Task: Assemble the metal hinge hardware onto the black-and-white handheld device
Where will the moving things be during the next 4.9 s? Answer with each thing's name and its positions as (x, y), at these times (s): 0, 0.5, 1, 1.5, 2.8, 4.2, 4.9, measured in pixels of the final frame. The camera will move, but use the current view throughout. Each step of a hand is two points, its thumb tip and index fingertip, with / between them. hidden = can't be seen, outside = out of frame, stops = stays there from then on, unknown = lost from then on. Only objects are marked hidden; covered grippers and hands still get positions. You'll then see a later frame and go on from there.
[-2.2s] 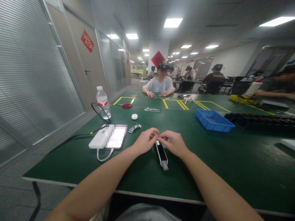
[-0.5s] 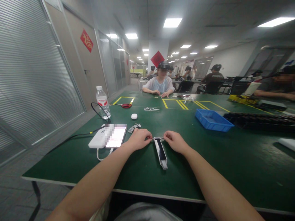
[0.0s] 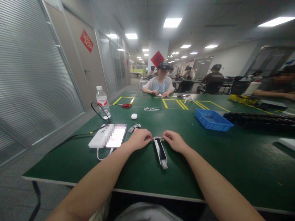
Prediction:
right hand: (164, 137)/(164, 139) (164, 137)/(163, 139) (164, 137)/(162, 139) (164, 138)/(161, 137) (163, 138)/(163, 138) (163, 140)/(161, 135) (162, 140)/(159, 135)

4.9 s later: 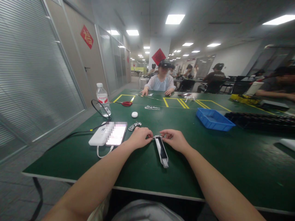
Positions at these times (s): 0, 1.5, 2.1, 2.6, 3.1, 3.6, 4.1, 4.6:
left hand: (152, 139)/(152, 138) (156, 140)/(157, 138) (154, 140)/(158, 140) (154, 140)/(158, 139) (153, 138)/(153, 136) (154, 139)/(152, 138) stops
right hand: (163, 138)/(160, 134) (161, 139)/(160, 139) (163, 140)/(159, 141) (166, 139)/(161, 137) stops

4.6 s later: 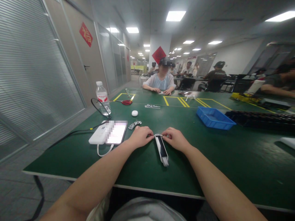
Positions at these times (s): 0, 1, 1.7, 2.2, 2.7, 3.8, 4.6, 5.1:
left hand: (154, 137)/(153, 137) (152, 141)/(151, 131) (148, 135)/(151, 134) stops

